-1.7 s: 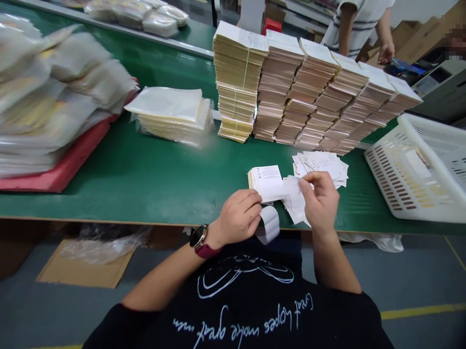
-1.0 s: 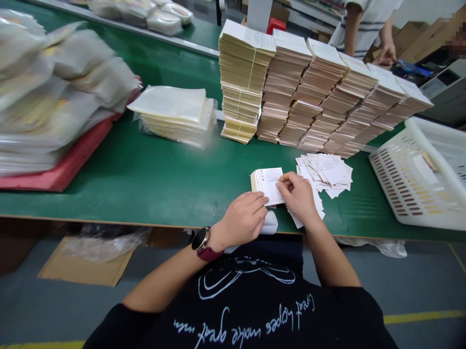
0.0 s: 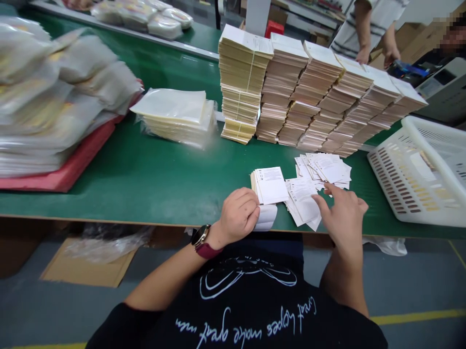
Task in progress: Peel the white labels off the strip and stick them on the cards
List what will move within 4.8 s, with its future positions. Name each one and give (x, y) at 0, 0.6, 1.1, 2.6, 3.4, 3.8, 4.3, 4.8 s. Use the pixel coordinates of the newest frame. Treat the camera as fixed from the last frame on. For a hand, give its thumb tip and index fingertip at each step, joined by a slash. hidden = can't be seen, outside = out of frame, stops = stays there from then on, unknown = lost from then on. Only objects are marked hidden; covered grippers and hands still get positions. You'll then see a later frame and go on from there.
white label: hidden hidden hidden hidden (271, 213) (279, 217) (282, 188) (276, 188)
white printed card: (272, 185) (272, 185) (272, 185) (279, 181) (305, 194) (305, 194) hidden hidden
left hand: (257, 207)/(258, 213) (256, 213)/(266, 214) (259, 214)/(263, 216) (262, 213)/(265, 213) (257, 211)/(268, 207) (260, 212)/(265, 212) stops
right hand: (311, 195)/(316, 189) (276, 213)/(274, 216) (296, 178)/(295, 181) (289, 180)/(291, 184) (277, 211)/(276, 209) (295, 218)/(290, 223) (287, 180)/(287, 182) (283, 182)/(282, 184)

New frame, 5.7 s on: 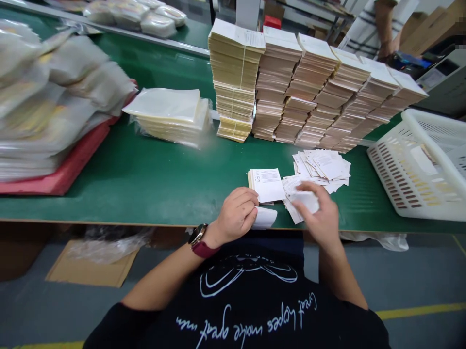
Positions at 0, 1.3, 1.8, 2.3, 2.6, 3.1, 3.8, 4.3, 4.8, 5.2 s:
white label: (304, 202) (268, 190) (270, 189) hidden hidden hidden hidden hidden hidden hidden
white label: hidden hidden hidden hidden hidden (265, 210) (288, 182) (270, 188) hidden hidden
white printed card: (269, 184) (269, 184) (269, 184) (272, 182) (297, 180) (304, 196) hidden hidden hidden hidden
white printed card: hidden hidden hidden hidden (269, 185) (269, 185) (269, 185) (269, 185) (270, 184) (299, 196)
left hand: (255, 208)/(258, 214) (260, 211)/(260, 213) (262, 211)/(262, 212) (261, 211)/(263, 211) (260, 210)/(261, 213) (255, 203)/(259, 199) (257, 212)/(262, 215) (259, 213)/(262, 214) (262, 212)/(263, 213) (256, 208)/(257, 213)
right hand: (293, 200)/(298, 189) (275, 183)/(275, 186) (271, 186)/(281, 184) (279, 180)/(277, 169) (303, 179)/(304, 164) (271, 211)/(270, 208) (297, 178)/(297, 179) (279, 182)/(278, 185) (277, 182)/(282, 183) (297, 196)/(306, 178)

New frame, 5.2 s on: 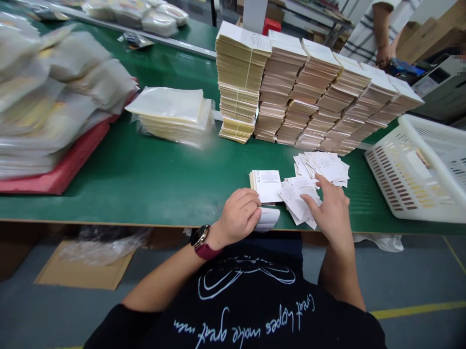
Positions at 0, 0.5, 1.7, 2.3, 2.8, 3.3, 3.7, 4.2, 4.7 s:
white label strip: (268, 218) (267, 221) (268, 220) (269, 220) (269, 221) (270, 222) (271, 218) (271, 219) (280, 226)
white label: hidden hidden hidden hidden hidden hidden hidden (274, 211) (293, 180)
white printed card: (269, 186) (269, 186) (269, 186) (269, 186) (270, 183) (278, 183) (303, 189) (310, 194) hidden
left hand: (259, 209)/(260, 214) (260, 212)/(268, 210) (261, 213)/(262, 216) (262, 214)/(263, 214) (262, 215)/(265, 213) (263, 213)/(263, 214) (262, 212)/(263, 214) (260, 208)/(271, 201) (265, 209)/(270, 211)
right hand: (299, 197)/(307, 180) (282, 213)/(279, 216) (281, 181)/(283, 183) (275, 184)/(274, 181) (275, 184)/(283, 186) (284, 180)/(279, 180) (305, 186)/(308, 180) (279, 213)/(279, 210) (299, 177)/(300, 179)

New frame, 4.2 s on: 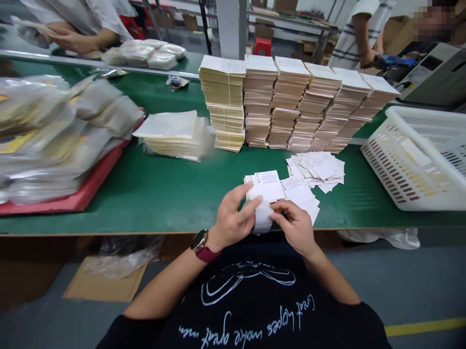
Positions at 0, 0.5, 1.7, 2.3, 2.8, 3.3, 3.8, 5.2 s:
white label strip: (262, 219) (272, 225) (269, 219) (266, 224) (270, 224) (264, 222) stops
white label: (265, 211) (281, 181) hidden hidden hidden hidden hidden hidden
white label: hidden hidden hidden (268, 216) (272, 212) (266, 187) (261, 191) hidden
white printed card: (269, 186) (269, 186) (271, 183) (307, 191) (307, 191) hidden hidden hidden
left hand: (252, 210)/(259, 202) (257, 210)/(262, 212) (259, 209)/(262, 213) (258, 206)/(257, 215) (256, 214)/(261, 217) (254, 215)/(258, 218) (256, 215)/(259, 218) (253, 213)/(258, 207)
right hand: (270, 213)/(269, 210) (286, 177)/(286, 179) (280, 179)/(278, 166) (275, 214)/(271, 206) (287, 210)/(282, 216) (271, 182)/(271, 184) (268, 184)/(268, 181) (271, 216)/(269, 211)

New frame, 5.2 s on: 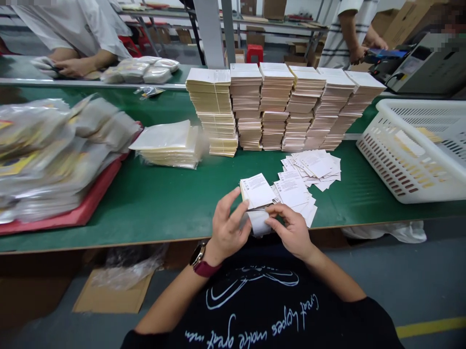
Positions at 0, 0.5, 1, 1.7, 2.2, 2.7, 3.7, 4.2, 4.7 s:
white label strip: (258, 224) (274, 225) (263, 223) (264, 224) (263, 223) (258, 224) (264, 224) stops
white label: (260, 217) (280, 198) (260, 193) hidden hidden hidden hidden hidden hidden
white label: hidden hidden hidden hidden hidden (260, 218) (262, 190) (259, 195) hidden
white printed card: (258, 191) (258, 191) (258, 191) (257, 189) (278, 183) (292, 189) hidden hidden hidden
left hand: (248, 217)/(252, 210) (253, 218)/(257, 221) (254, 219)/(258, 220) (256, 219)/(259, 218) (253, 217)/(257, 219) (248, 212)/(249, 217) (255, 219)/(259, 218) stops
right hand: (266, 219)/(263, 213) (286, 194)/(282, 196) (263, 185)/(264, 187) (262, 186)/(271, 190) (284, 179)/(285, 186) (266, 220)/(264, 216) (266, 183)/(266, 184) (263, 187)/(263, 188) (261, 185)/(267, 185)

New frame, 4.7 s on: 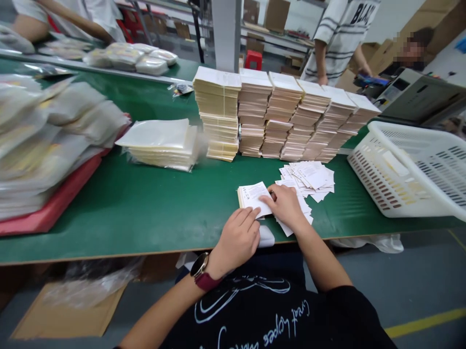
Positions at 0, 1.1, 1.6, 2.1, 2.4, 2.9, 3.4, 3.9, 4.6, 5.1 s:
white label strip: (266, 236) (264, 239) (280, 246) (287, 241) (287, 242) stops
white printed card: (256, 199) (289, 208) hidden hidden hidden hidden hidden hidden hidden hidden
loose pile of white cards: (293, 211) (293, 211) (292, 217) (289, 209) (289, 209) (289, 210) (289, 210) (288, 211) (294, 214) (322, 206)
left hand: (258, 228)/(259, 228) (251, 236)/(256, 241) (271, 245)/(273, 246) (278, 239)/(280, 240) (278, 239)/(280, 240) (277, 240)/(279, 241) (274, 242)/(277, 242) (273, 241)/(276, 241) (276, 244)/(277, 244) (276, 245)/(276, 246)
right hand: (261, 194)/(267, 193) (278, 196)/(274, 181) (287, 205)/(283, 189) (295, 206)/(300, 189) (295, 202)/(301, 185) (289, 198)/(297, 194) (289, 201)/(293, 197) (289, 203)/(293, 199) (292, 209)/(294, 200) (321, 203)/(328, 187)

